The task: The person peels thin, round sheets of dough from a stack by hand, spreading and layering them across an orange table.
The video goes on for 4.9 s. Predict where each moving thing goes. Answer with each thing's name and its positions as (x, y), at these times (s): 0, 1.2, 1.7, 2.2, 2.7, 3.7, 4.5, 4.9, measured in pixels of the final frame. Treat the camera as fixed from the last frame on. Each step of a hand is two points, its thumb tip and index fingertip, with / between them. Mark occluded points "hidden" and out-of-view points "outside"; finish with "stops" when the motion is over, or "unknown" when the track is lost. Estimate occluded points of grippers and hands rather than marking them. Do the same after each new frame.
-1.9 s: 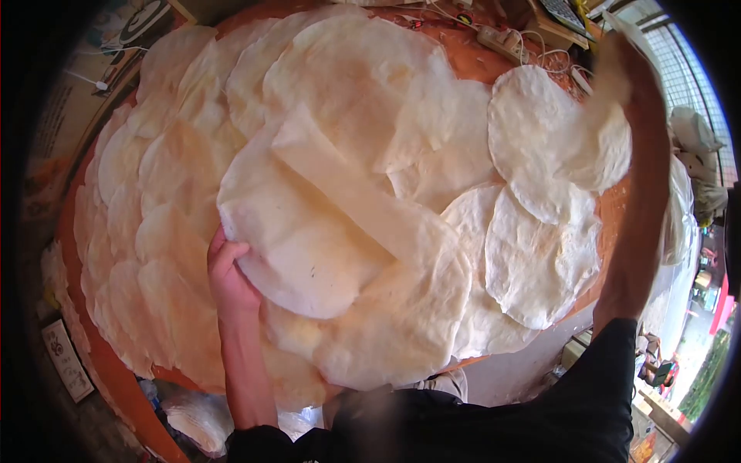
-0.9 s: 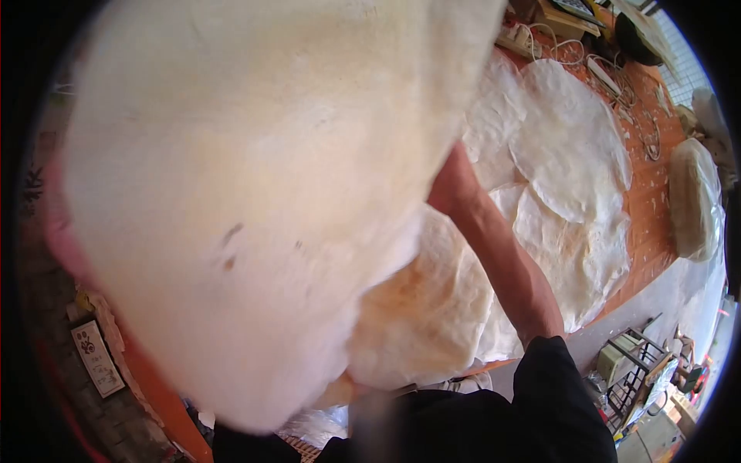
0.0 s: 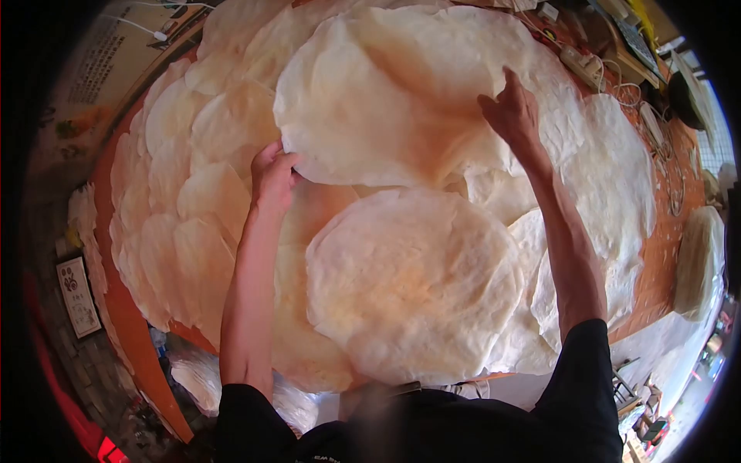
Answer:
thin round dough sheet: (382, 102) (373, 152) (373, 152) (373, 152) (373, 152) hidden hidden hidden
thin round dough sheet: (411, 284) (407, 281) (428, 277) (412, 284) (538, 206) (320, 340) (320, 340) hidden
thin round dough sheet: hidden hidden hidden hidden (341, 280) (168, 336) (180, 279) (180, 279)
thin round dough sheet: hidden hidden hidden hidden hidden (202, 392) (136, 330) (145, 301)
left hand: (296, 153)/(295, 139) (323, 274)/(315, 260) (338, 314)/(344, 298) (317, 343)/(323, 330) (272, 346)/(271, 334) (180, 432)/(178, 426) (119, 373)/(118, 368) (184, 370)/(180, 357)
right hand: (484, 96)/(499, 70) (480, 241)/(488, 224) (338, 342)/(356, 303) (419, 378)/(410, 369) (614, 277)/(612, 258) (111, 362)/(105, 344) (184, 322)/(196, 316) (165, 298)/(173, 292)

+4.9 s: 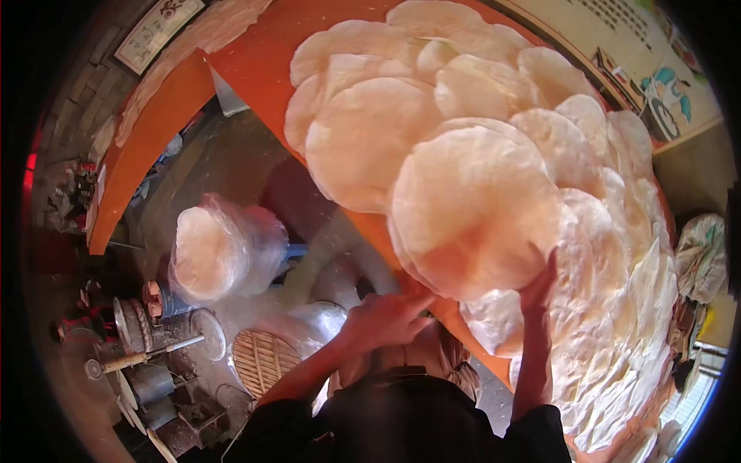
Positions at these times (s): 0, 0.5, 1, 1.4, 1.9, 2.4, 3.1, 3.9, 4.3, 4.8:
thin round dough sheet: (475, 208) (411, 77) (417, 63) (423, 106) (442, 155) stops
thin round dough sheet: (440, 25) (440, 25) (440, 25) (440, 25) (440, 25) outside (365, 50) (359, 68) (334, 44) (334, 44)
thin round dough sheet: hidden hidden hidden hidden hidden hidden outside (464, 2) (461, 28) (461, 49)
thin round dough sheet: hidden hidden hidden hidden hidden hidden (532, 46) (532, 46) (532, 46) (551, 41)
left hand: (424, 318)/(429, 295) (268, 266)/(269, 250) (239, 203)/(242, 193) (276, 95)/(279, 93) (289, 65)/(288, 63) (288, 47)/(292, 49) (321, 36)/(332, 38) (306, 55)/(316, 59) (296, 64)/(302, 68) (299, 38)/(302, 40)
right hand: (549, 248)/(529, 240) outside/(401, 0) (424, 82)/(423, 86) (411, 107)/(410, 116) (424, 31)/(428, 26) outside (326, 48)/(328, 53) outside (449, 11)/(459, 10) (560, 42)/(563, 44)

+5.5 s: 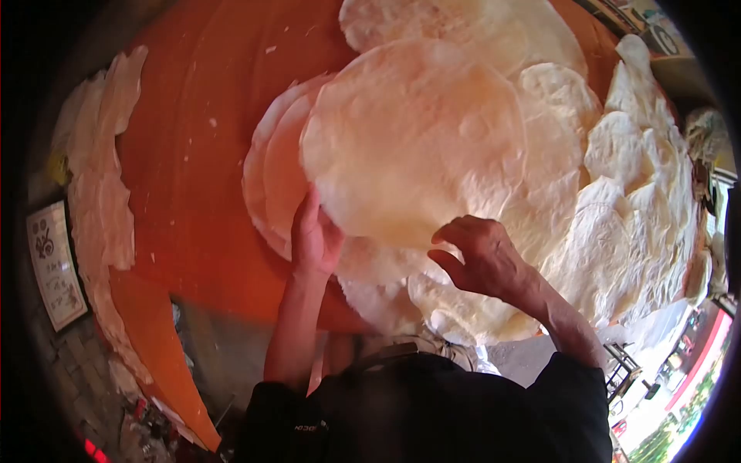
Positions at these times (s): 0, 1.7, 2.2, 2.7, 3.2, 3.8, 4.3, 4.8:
thin round dough sheet: hidden hidden hidden hidden hidden (312, 177) (309, 178) (309, 161)
thin round dough sheet: (289, 174) (289, 174) (289, 174) (289, 174) (360, 175) (494, 64) (516, 41) (516, 41)
thin round dough sheet: (411, 141) (437, 146) (476, 120) (613, 53) (546, 54) hidden hidden hidden
thin round dough sheet: hidden (649, 71) (631, 65) hidden hidden hidden hidden hidden
left hand: (309, 183)/(333, 166) (343, 200)/(336, 178) (384, 177)/(407, 160) (309, 218)/(306, 208) (263, 237)/(264, 226) (276, 244)/(278, 227) (291, 259)/(302, 226) (305, 237)/(302, 220)

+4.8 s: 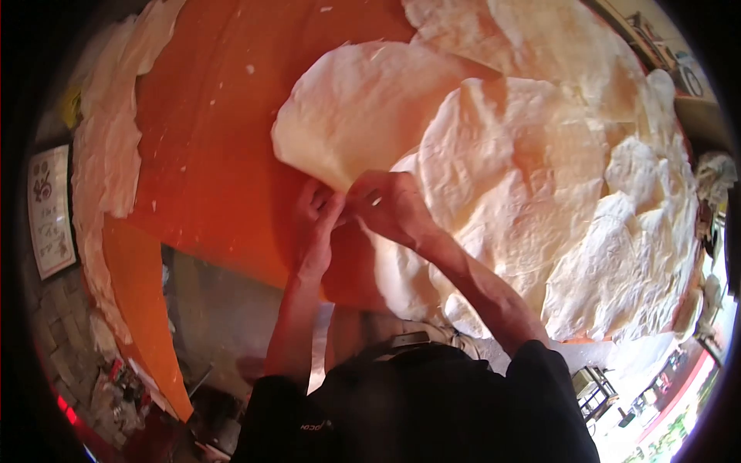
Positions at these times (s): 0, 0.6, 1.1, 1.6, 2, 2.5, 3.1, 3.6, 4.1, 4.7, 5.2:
thin round dough sheet: (486, 295) (486, 295) (486, 295) (486, 295) (486, 295) (486, 301) (471, 333) (450, 337) (448, 334) (327, 394) (323, 365)
thin round dough sheet: (359, 116) (365, 117) (283, 175) (245, 191) (436, 131) (492, 153) stops
thin round dough sheet: (359, 113) (367, 114) (396, 122) (584, 94) hidden hidden hidden hidden hidden hidden hidden
thin round dough sheet: hidden hidden hidden hidden hidden hidden hidden (446, 296) (427, 291) (617, 275) (555, 256)
left hand: (342, 193)/(338, 177) (306, 210)/(306, 197) (233, 199)/(231, 174) (155, 167)/(147, 143) (282, 80)/(287, 47) (377, 249)/(372, 235) (393, 324)/(420, 317) (405, 342)/(423, 327) (409, 341)/(420, 326) outside/(284, 462) (276, 434)/(261, 391)
right hand: (350, 206)/(352, 200) (313, 205)/(324, 190) (412, 99)/(408, 81) (610, 49)/(612, 39) (571, 229)/(574, 223) (482, 339)/(498, 322) (441, 388)/(438, 387) (404, 367)/(414, 357) (444, 371)/(444, 357) (597, 378)/(606, 364) (418, 338)/(392, 318)

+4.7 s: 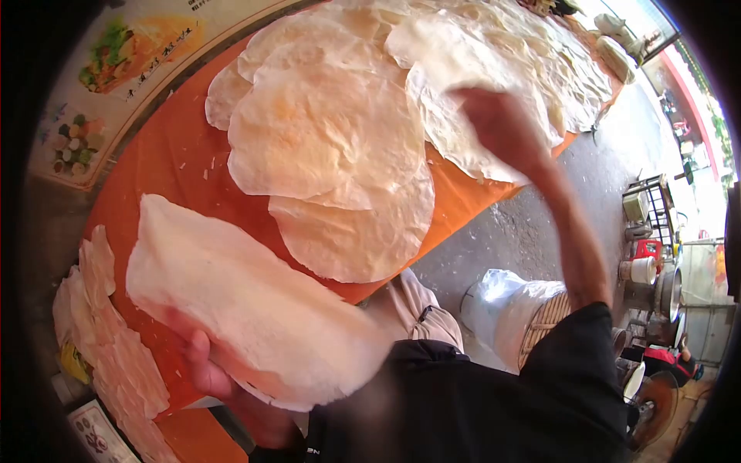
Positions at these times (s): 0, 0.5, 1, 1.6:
thin round dough sheet: (255, 301) (261, 302) (221, 339) (250, 209)
thin round dough sheet: (463, 87) (436, 140) stops
left hand: (224, 346)/(194, 319) (206, 325)/(181, 277) (186, 353)/(162, 326) (164, 275)/(151, 252)
right hand: (471, 108)/(450, 94) (365, 266)/(348, 279) (313, 299)/(305, 312) (330, 134)/(327, 118)

